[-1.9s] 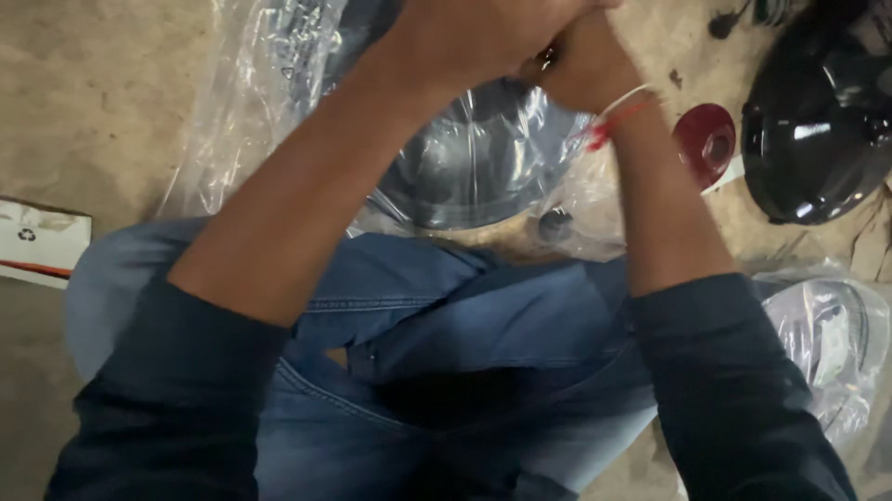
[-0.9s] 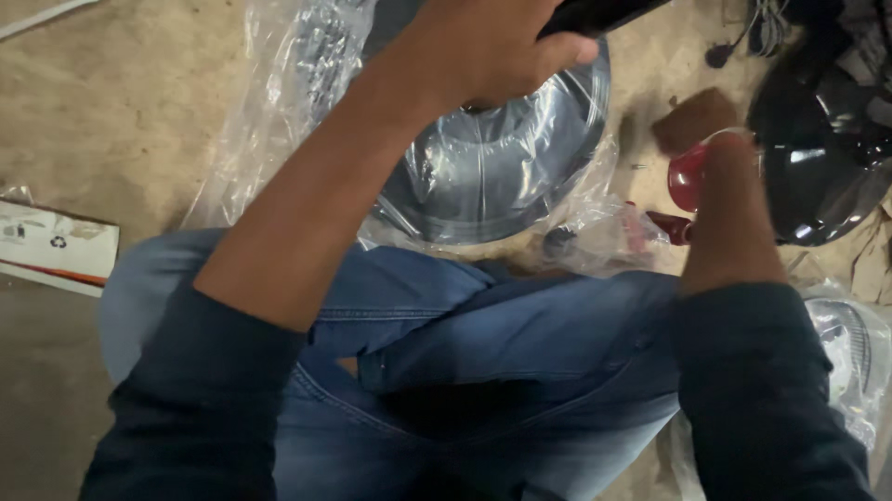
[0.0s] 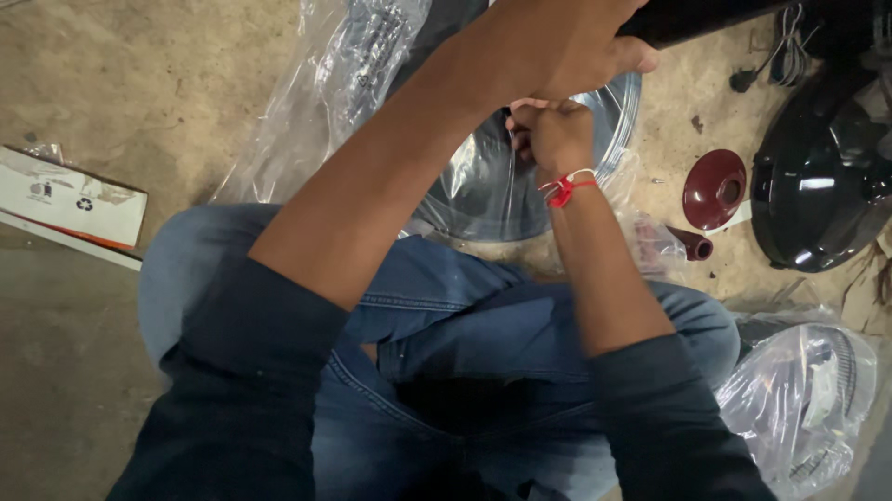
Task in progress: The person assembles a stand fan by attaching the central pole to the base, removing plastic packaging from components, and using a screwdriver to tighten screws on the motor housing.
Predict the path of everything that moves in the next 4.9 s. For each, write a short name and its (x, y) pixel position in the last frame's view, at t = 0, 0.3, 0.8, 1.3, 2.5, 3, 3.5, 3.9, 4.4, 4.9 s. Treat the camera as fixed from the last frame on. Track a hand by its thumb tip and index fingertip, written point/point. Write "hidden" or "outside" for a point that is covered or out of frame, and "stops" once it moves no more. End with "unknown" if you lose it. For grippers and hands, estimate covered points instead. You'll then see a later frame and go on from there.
right hand: (520, 109)/(517, 107) (513, 110)/(511, 108) (524, 112)/(521, 113) (524, 114)/(536, 109) (500, 107)/(512, 112) (498, 105)/(508, 116) (534, 128)/(549, 132) (659, 182)/(671, 180) (680, 131)/(672, 131) (613, 68)/(614, 59)

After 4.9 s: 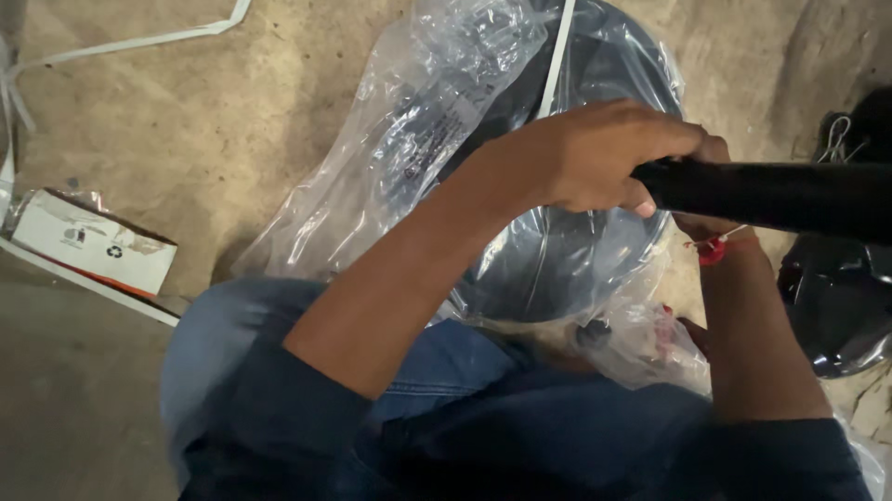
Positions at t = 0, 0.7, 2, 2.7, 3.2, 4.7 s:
left hand: (646, 214)/(672, 173) (592, 55)/(596, 6) (568, 85)/(579, 48) (579, 87)/(588, 58) (574, 90)/(588, 64) (597, 63)/(600, 26)
right hand: (642, 167)/(642, 158) (623, 182)/(614, 161) (596, 160)/(592, 156) (591, 153)/(586, 153) (589, 152)/(589, 154) (641, 270)/(645, 268)

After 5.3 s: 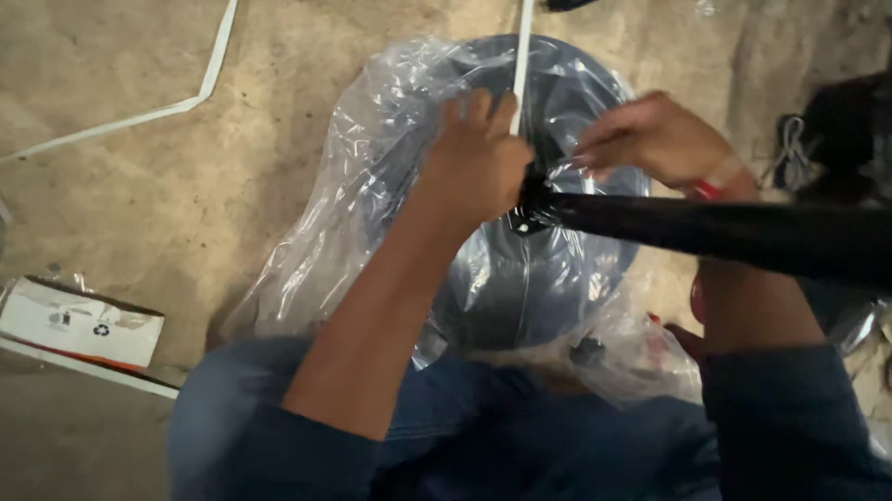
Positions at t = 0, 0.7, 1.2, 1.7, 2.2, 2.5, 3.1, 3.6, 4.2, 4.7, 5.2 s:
red-handled screwdriver: hidden hidden hidden hidden (678, 309) (624, 313) outside (685, 230) (629, 220) (620, 218) (616, 223)
left hand: (519, 175)/(522, 163) (508, 169)/(491, 163) (500, 166)/(492, 161) (516, 172)/(527, 155) (438, 323)/(439, 296) (414, 340)/(411, 321) (603, 349)/(634, 297) (544, 249)/(544, 235) (546, 236)/(548, 210) (547, 233)/(542, 209) (540, 231)/(538, 212)
right hand: (589, 162)/(581, 157) (523, 205)/(513, 198) (521, 201)/(528, 179) (872, 368)/(879, 357) (675, 368)/(705, 358) (623, 337)/(619, 337) outside (760, 305)/outside (693, 256)/(757, 222) (674, 247)/(724, 222) (680, 251)/(725, 246)

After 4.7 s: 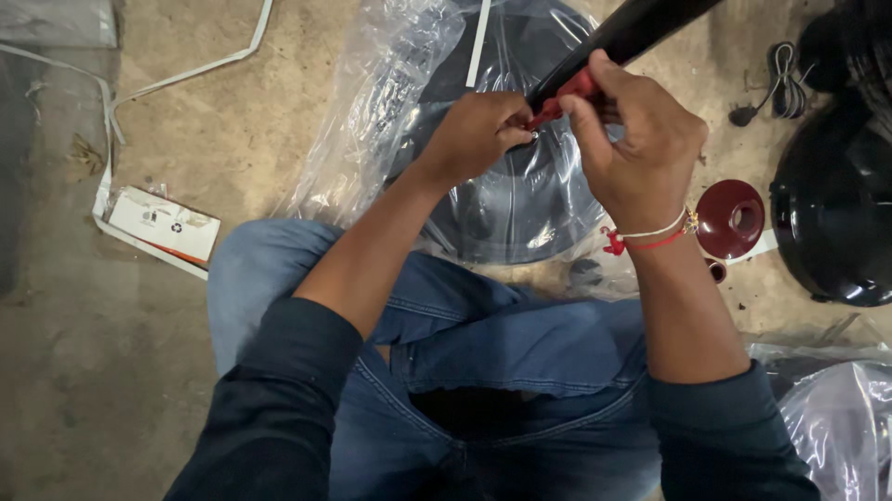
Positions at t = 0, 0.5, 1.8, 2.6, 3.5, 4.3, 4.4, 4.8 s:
right hand: (573, 98)/(594, 67) (577, 99)/(595, 83) (582, 100)/(599, 83) (580, 105)/(591, 81) (646, 141)/(662, 121) (611, 190)/(615, 171) (622, 187)/(628, 166) (650, 157)/(651, 112)

